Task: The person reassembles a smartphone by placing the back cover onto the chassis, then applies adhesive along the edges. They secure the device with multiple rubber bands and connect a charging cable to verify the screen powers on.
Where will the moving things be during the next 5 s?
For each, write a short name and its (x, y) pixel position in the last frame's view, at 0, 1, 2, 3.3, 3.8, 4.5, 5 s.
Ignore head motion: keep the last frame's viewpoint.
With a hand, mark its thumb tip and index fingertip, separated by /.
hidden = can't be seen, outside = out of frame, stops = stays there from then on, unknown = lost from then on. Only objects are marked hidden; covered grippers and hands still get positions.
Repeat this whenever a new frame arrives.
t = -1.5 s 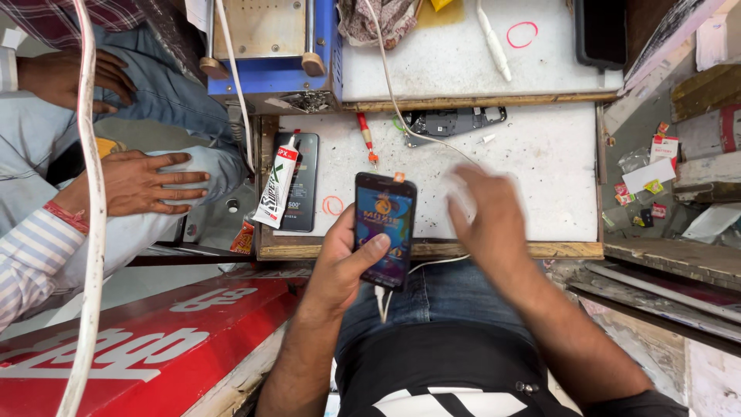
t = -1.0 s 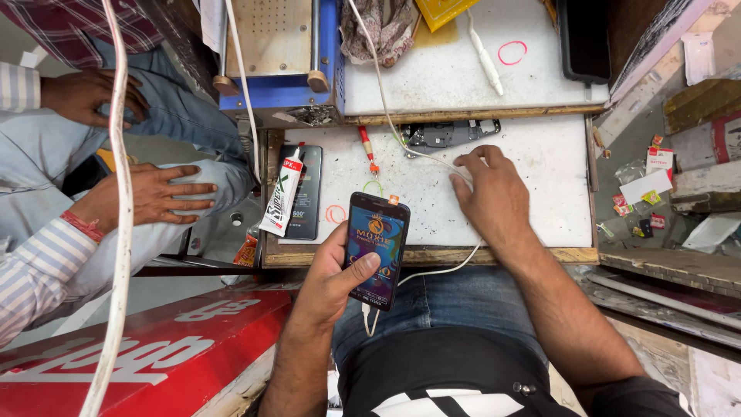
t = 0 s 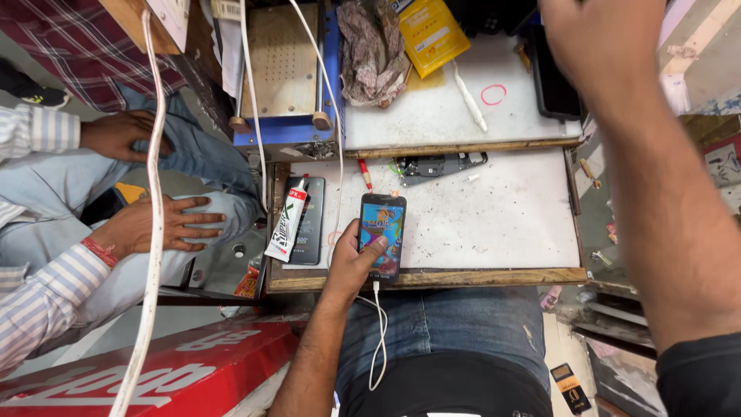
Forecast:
black smartphone with colorful screen film: (381, 236) (377, 236) (374, 235) (371, 236) (372, 236) (378, 241) (418, 258)
bunch of colorful rubber bands: hidden hidden hidden (446, 123) (511, 164) (522, 157) (520, 158)
orange rubber band: hidden hidden hidden hidden hidden (522, 172) (451, 237)
left hand: (385, 239)/(384, 227) (381, 237)/(379, 224) (379, 234)/(378, 223) (376, 238)/(374, 225) (376, 238)/(374, 224) (381, 241)/(381, 222) (418, 257)/(423, 231)
right hand: (550, 23)/outside (512, 27)/(508, 13) (518, 27)/(514, 18) (449, 120)/(445, 123) (532, 179)/(525, 169) (526, 183)/(529, 177) (454, 237)/(446, 239)

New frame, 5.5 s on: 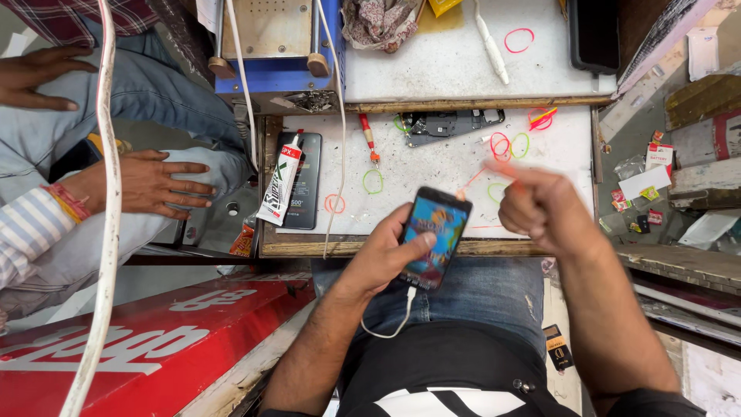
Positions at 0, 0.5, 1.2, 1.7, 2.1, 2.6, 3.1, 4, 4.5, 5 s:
black smartphone with colorful screen film: (432, 237) (352, 168) (455, 244) (450, 263) (443, 275) (444, 283) (449, 293) (474, 215) (458, 219) (440, 225)
white charging cable: (325, 249) (325, 249) (325, 249) (325, 249) (325, 249) (325, 249) (325, 249) (286, 264) (281, 229) (281, 229)
orange rubber band: (477, 177) (397, 209) (466, 264) (460, 272) (448, 283) (448, 291) (451, 301) (475, 226) (452, 226) (433, 235)
left hand: (431, 235)/(437, 213) (341, 167)/(339, 146) (451, 256)/(443, 233) (451, 271)/(452, 252) (440, 278)/(453, 258) (441, 286)/(454, 263) (448, 294)/(457, 271) (428, 251)/(423, 232) (425, 249)/(410, 224) (398, 252)/(385, 235)
right hand: (547, 191)/(481, 182) (491, 275)/(488, 295) (491, 220)/(468, 221) (519, 209)/(483, 221) (497, 244)/(486, 237) (496, 242)/(485, 244) (490, 254)/(485, 255) (510, 202)/(498, 197) (495, 217)/(483, 200) (472, 229)/(463, 205)

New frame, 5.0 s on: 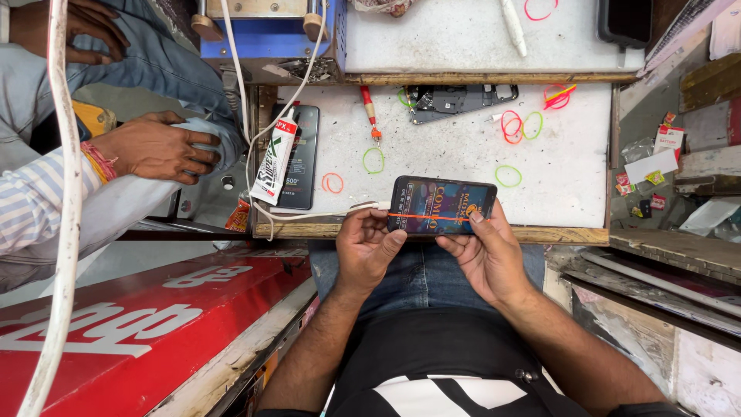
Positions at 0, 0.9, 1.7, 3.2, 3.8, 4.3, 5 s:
black smartphone with colorful screen film: (442, 207) (413, 212) (406, 246) (411, 259) (318, 186) (432, 234) (443, 272)
orange rubber band: (434, 218) (407, 223) (393, 246) (400, 254) (310, 198) (428, 238) (431, 271)
green rubber band: (507, 176) (507, 176) (490, 185) (447, 248) (393, 218) (453, 242) (451, 280)
left hand: (398, 234)/(384, 216) (363, 212)/(371, 205) (410, 236)/(406, 209) (418, 258)/(421, 231) (305, 183)/(291, 159) (443, 242)/(437, 219) (446, 262)/(453, 234)
right hand: (476, 213)/(467, 187) (447, 223)/(442, 196) (494, 199)/(502, 186) (461, 230)/(453, 244) (515, 233)/(504, 242) (464, 222)/(441, 211) (486, 221)/(471, 228)

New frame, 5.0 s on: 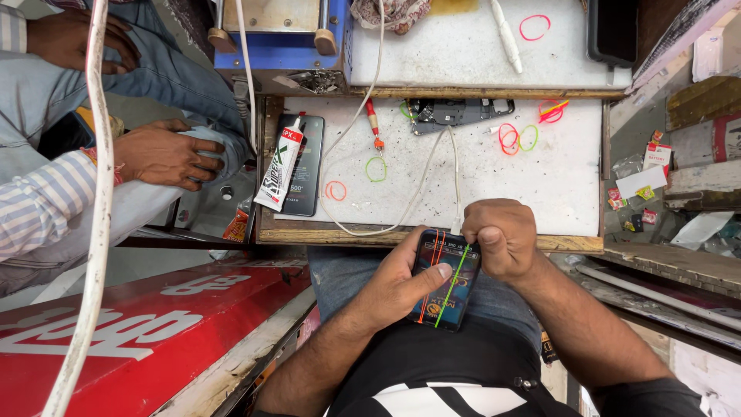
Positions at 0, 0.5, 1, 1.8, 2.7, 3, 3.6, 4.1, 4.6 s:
black smartphone with colorful screen film: (443, 279) (383, 213) (383, 213) (462, 219) (485, 269) (474, 248) (379, 205) (373, 208) (341, 221)
white charging cable: (365, 234) (365, 234) (365, 234) (365, 234) (352, 222) (302, 265) (313, 269) stops
orange rubber band: (431, 278) (375, 222) (375, 223) (474, 230) (499, 272) (486, 252) (389, 201) (385, 202) (351, 219)
green rubber band: (453, 284) (391, 210) (391, 205) (456, 213) (474, 270) (462, 247) (366, 210) (361, 211) (325, 219)
left hand: (446, 269)/(453, 242) (369, 203)/(361, 180) (366, 205)/(354, 181) (429, 252)/(437, 236) (420, 253)/(416, 214) (352, 303)/(342, 286) (386, 216)/(387, 205) (380, 217)/(378, 205) (342, 219)/(329, 189)
right hand: (486, 228)/(470, 236) (427, 262)/(427, 207) (436, 248)/(437, 203) (571, 174)/(527, 193) (491, 233)/(480, 220) (475, 216)/(468, 202) (420, 238)/(419, 175) (415, 254)/(409, 199) (386, 187)/(386, 177)

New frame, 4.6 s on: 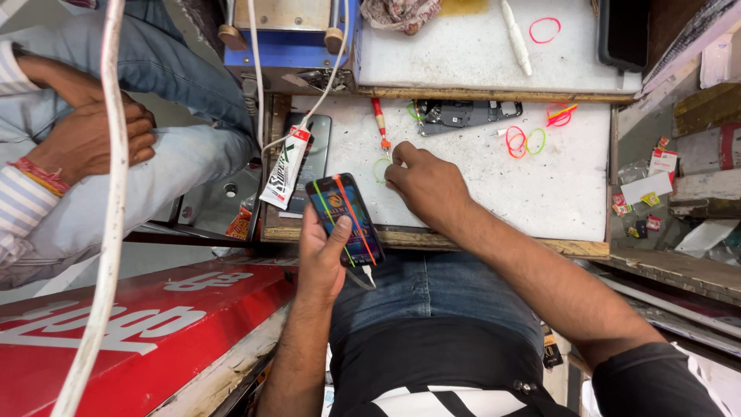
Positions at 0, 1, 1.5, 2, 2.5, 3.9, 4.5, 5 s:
black smartphone with colorful screen film: (345, 220) (408, 245) (426, 242) (445, 240) (426, 248) (413, 251) (418, 259) (414, 258)
orange rubber band: (355, 219) (417, 252) (434, 242) (453, 230) (437, 254) (420, 256) (422, 262) (416, 260)
green rubber band: (330, 218) (407, 225) (412, 228) (418, 230) (424, 233) (399, 244) (406, 248) (404, 248)
green rubber band: (382, 170) (427, 239) (432, 246) (448, 241) (436, 234) (424, 217) stops
left hand: (347, 218)/(334, 188) (416, 251)/(415, 236) (425, 250)/(425, 233) (433, 248)/(437, 231) (431, 251)/(426, 226) (411, 237)/(425, 230) (416, 242)/(433, 239) (412, 239)/(428, 239)
right hand: (391, 187)/(391, 177) (483, 274)/(476, 260) (470, 303)/(448, 260) (569, 169)/(488, 170) (469, 244)/(470, 229) (449, 229)/(436, 189) (445, 225)/(433, 196) (439, 225)/(433, 193)

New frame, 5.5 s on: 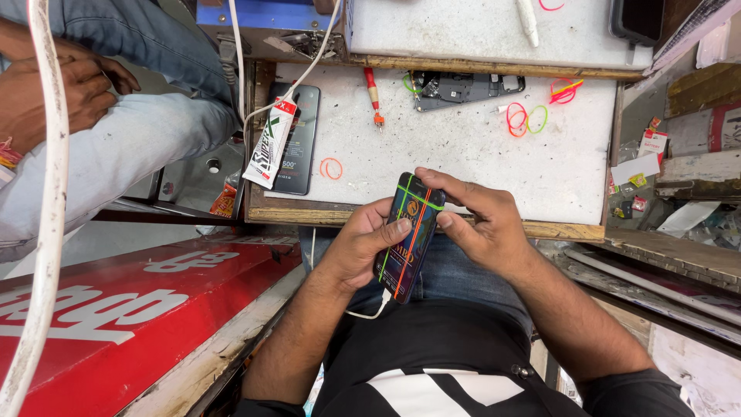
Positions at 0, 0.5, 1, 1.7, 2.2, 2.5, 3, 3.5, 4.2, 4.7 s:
black smartphone with colorful screen film: (409, 237) (412, 241) (414, 242) (427, 266) (365, 203) (365, 205) (372, 209) (422, 226) (356, 199) (413, 209)
orange rubber band: (413, 241) (417, 244) (422, 249) (435, 279) (377, 202) (373, 205) (380, 209) (429, 237) (372, 200) (425, 207)
green rubber band: (395, 226) (398, 229) (399, 230) (427, 259) (353, 203) (352, 200) (359, 201) (411, 212) (339, 194) hidden
green rubber band: (420, 198) (423, 203) (427, 212) (457, 262) (360, 158) (362, 160) (372, 165) (440, 201) (352, 172) (436, 190)
pink rubber band: (516, 116) (516, 116) (516, 116) (516, 116) (515, 115) (516, 112) (530, 103) (491, 141) (435, 195) (410, 232)
left hand: (406, 221)/(423, 212) (410, 227)/(425, 218) (417, 238)/(424, 224) (431, 274)/(427, 251) (366, 214)/(363, 183) (363, 211)/(367, 184) (370, 219)/(375, 188) (410, 234)/(424, 213) (364, 214)/(364, 186) (404, 224)/(399, 204)
right hand: (433, 217)/(427, 176) (444, 205)/(436, 180) (464, 215)/(440, 188) (443, 208)/(445, 235) (508, 129)/(523, 111) (506, 130)/(520, 119) (534, 117)/(536, 108) (443, 220)/(435, 216) (566, 169)/(540, 172) (447, 276)/(449, 253)

